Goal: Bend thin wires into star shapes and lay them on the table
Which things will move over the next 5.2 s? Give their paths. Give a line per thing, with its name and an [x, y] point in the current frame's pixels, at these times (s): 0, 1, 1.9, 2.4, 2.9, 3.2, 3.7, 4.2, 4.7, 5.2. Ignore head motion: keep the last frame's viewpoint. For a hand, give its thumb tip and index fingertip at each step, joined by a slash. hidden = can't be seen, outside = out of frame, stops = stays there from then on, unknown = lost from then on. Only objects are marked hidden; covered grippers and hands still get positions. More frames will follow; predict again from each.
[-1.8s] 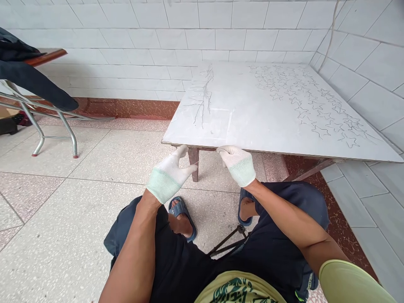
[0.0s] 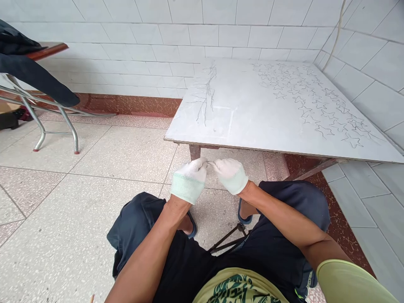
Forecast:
thin metal wire: [208, 162] [200, 163] [201, 165] [198, 164] [194, 161] [194, 159] [195, 159] [196, 162] stops
left hand: [202, 163]/[206, 161] [193, 158]/[198, 156] [190, 160]/[194, 156] [187, 159]/[190, 157] [183, 154]/[186, 151] [180, 153]/[183, 150] [183, 154]/[187, 149] stops
right hand: [208, 164]/[215, 169] [213, 169]/[210, 172] [211, 181]/[209, 172] [209, 173]/[214, 175] [204, 180]/[206, 186] [208, 171]/[208, 183] [218, 164]/[216, 182] [209, 174]/[207, 183] [209, 172]/[205, 176] [221, 155]/[215, 179]

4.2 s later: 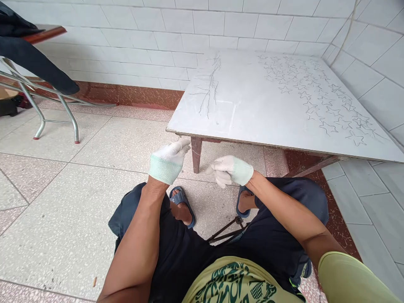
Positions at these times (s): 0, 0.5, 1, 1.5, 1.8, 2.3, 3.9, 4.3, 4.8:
thin metal wire: [197, 154] [197, 153] [196, 154] [204, 159] [205, 158] [204, 158] [196, 152] [206, 158] [200, 147]
left hand: [187, 146]/[189, 142] [184, 146]/[188, 142] [185, 147]/[188, 143] [197, 152]/[201, 147] [198, 152]/[203, 148] [195, 150]/[200, 146] [184, 146]/[187, 141] [198, 152]/[203, 150] [175, 133]/[185, 137]
right hand: [210, 166]/[208, 175] [210, 164]/[205, 168] [223, 147]/[216, 171] [211, 162]/[211, 168] [210, 161]/[202, 165] [210, 161]/[205, 170] [225, 158]/[235, 170] [206, 167]/[215, 174] [214, 151]/[221, 164]

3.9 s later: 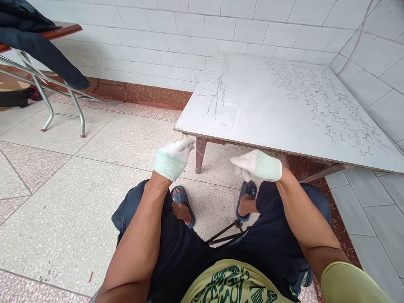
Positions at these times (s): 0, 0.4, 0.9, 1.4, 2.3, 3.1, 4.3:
thin metal wire: [202, 152] [211, 159] [206, 147] [210, 153] [210, 161] [222, 158] [230, 168]
bent wire star: hidden hidden hidden hidden hidden [224, 144] [233, 138]
left hand: [191, 146]/[194, 141] [204, 153]/[208, 151] [185, 132]/[193, 137] [203, 152]/[202, 154] [209, 162]/[208, 165] [229, 170]/[229, 161] [241, 179]/[240, 169]
right hand: [231, 159]/[240, 173] [211, 168]/[219, 175] [220, 152]/[226, 166] [216, 158]/[224, 170] [213, 157]/[216, 165] [222, 134]/[222, 141] [234, 132]/[233, 138]

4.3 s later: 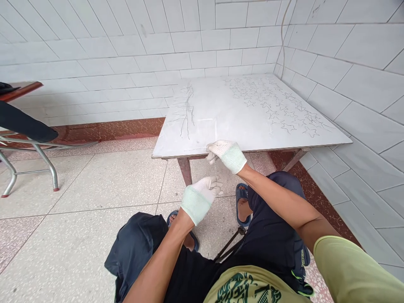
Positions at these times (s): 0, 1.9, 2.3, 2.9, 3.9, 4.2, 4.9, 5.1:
thin metal wire: [213, 179] hidden hidden [211, 177] [208, 158] [197, 162] [197, 165] [198, 167]
left hand: [225, 186]/[223, 177] [214, 220]/[216, 208] unknown

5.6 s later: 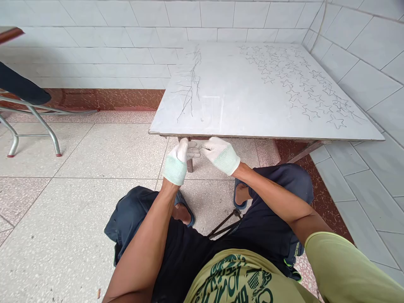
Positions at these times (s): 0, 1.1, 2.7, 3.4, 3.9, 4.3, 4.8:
thin metal wire: [198, 148] [199, 147] [211, 165] [204, 162] stops
left hand: [187, 138]/[196, 146] [201, 152]/[202, 154] [211, 166]/[207, 171] [199, 157]/[201, 165] [202, 160]/[201, 157] [197, 160]/[203, 154] [204, 156]/[207, 161]
right hand: [202, 146]/[204, 155] [202, 149]/[197, 148] unknown

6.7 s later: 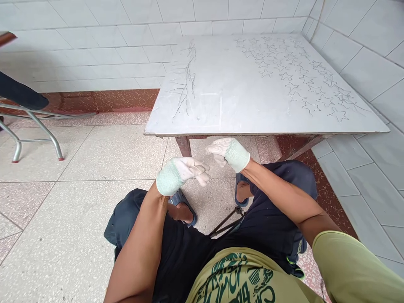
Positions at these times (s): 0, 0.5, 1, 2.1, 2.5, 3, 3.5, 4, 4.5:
thin metal wire: [205, 162] [205, 161] [204, 156] [206, 148] [204, 149] [201, 150] [199, 154] stops
left hand: [208, 170]/[207, 171] [205, 164]/[206, 168] [204, 157]/[207, 162] [200, 154]/[202, 156] [202, 155]/[200, 149] [200, 153]/[196, 169] [196, 153]/[200, 148] [193, 156]/[198, 154] [192, 157]/[197, 159]
right hand: [204, 149]/[214, 154] [204, 148]/[214, 159] [203, 149]/[212, 160] [210, 138]/[217, 150] [207, 139]/[214, 152] [203, 139]/[209, 153] [200, 156]/[202, 161] [199, 157]/[196, 154] [199, 158]/[206, 163]

